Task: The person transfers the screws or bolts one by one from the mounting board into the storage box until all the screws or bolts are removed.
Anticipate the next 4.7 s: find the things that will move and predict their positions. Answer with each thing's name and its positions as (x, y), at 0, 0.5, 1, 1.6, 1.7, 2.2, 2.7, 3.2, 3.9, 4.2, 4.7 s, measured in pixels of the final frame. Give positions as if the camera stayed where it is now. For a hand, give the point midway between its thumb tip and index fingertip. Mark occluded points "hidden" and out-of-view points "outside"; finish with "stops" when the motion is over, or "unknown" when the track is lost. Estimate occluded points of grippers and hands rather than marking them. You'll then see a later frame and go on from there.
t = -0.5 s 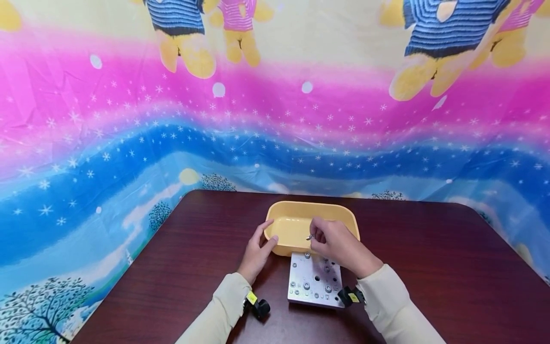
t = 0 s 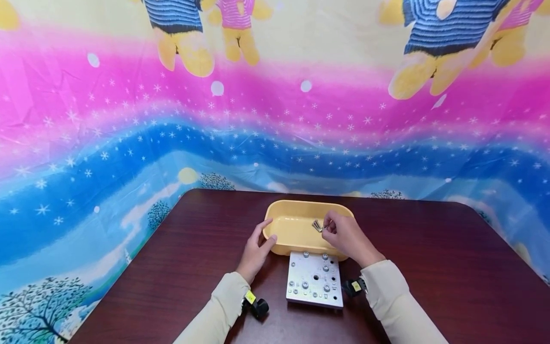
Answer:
small silver screw: (324, 229) (322, 233) (323, 231) (312, 227) stops
right hand: (328, 232) (326, 234) (326, 233) (326, 229) (326, 229) (324, 228) (319, 243) (324, 278) (321, 298) stops

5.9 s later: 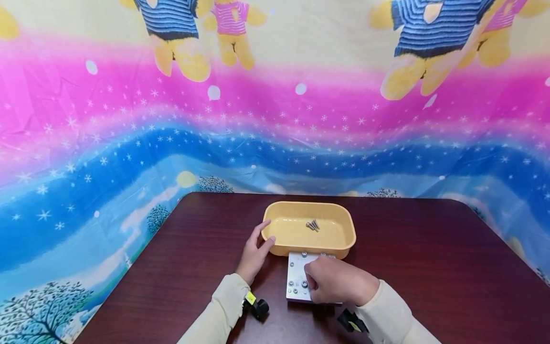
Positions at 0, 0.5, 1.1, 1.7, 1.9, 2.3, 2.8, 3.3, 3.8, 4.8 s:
long silver screw: hidden hidden (310, 275) (305, 257) (307, 251) (313, 238) (319, 235) stops
right hand: (317, 292) (316, 285) (317, 277) (313, 259) (313, 251) (318, 237) (323, 232) stops

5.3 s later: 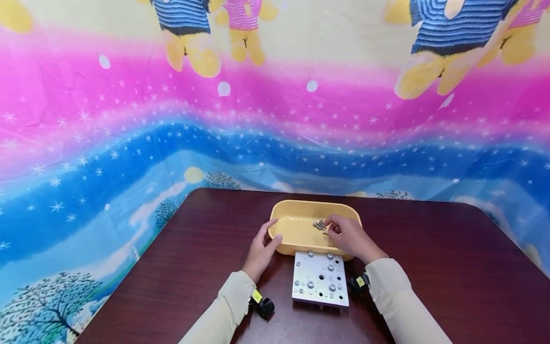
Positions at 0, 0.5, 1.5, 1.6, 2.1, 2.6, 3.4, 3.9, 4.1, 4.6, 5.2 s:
silver screw: (301, 291) (301, 291) (301, 291) (301, 291) (301, 290) (301, 290) hidden hidden hidden (300, 281) (303, 265)
right hand: (329, 229) (333, 231) (305, 292) (304, 293) (305, 296) (304, 294) (304, 294) (302, 291) (302, 289) (303, 282) (309, 266)

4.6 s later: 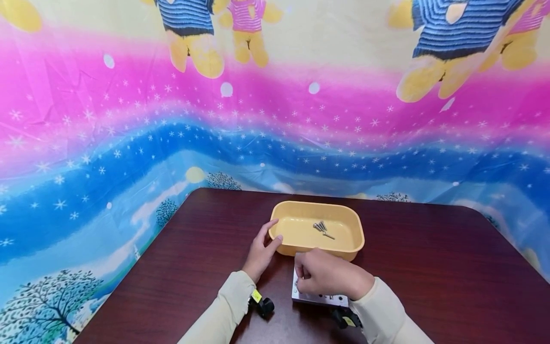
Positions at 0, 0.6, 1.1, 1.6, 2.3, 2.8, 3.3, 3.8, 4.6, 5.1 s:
silver screw: (301, 281) (304, 265) (316, 244) (328, 232) (330, 237) (328, 237) (328, 235) (325, 245) hidden hidden
right hand: (304, 283) (310, 266) (322, 248) (331, 230) (332, 233) (330, 236) (329, 235) (330, 234) (326, 237) (311, 270)

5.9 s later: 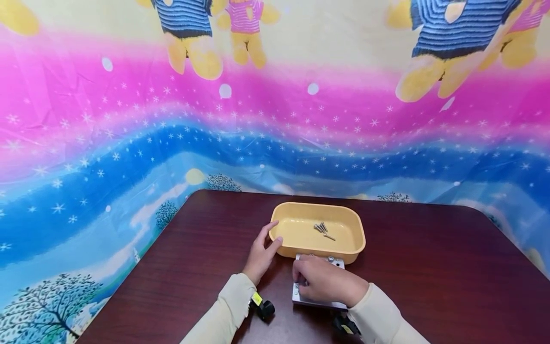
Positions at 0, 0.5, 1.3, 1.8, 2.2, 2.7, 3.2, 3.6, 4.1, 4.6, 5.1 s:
silver screw: (297, 284) (298, 283) (299, 279) (299, 277) (300, 272) (310, 254) (324, 241) (330, 236) stops
right hand: (300, 288) (300, 288) (301, 286) (301, 279) (302, 273) (314, 257) (330, 240) (335, 236) (334, 236) stops

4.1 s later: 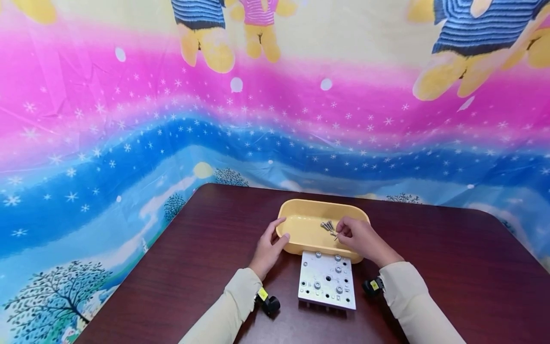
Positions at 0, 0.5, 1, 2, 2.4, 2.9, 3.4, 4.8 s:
silver screw: (336, 238) (337, 239) (336, 238) (313, 242) hidden hidden hidden hidden
right hand: (342, 235) (339, 238) (339, 237) (339, 235) (339, 232) (331, 237) (315, 259) (309, 265)

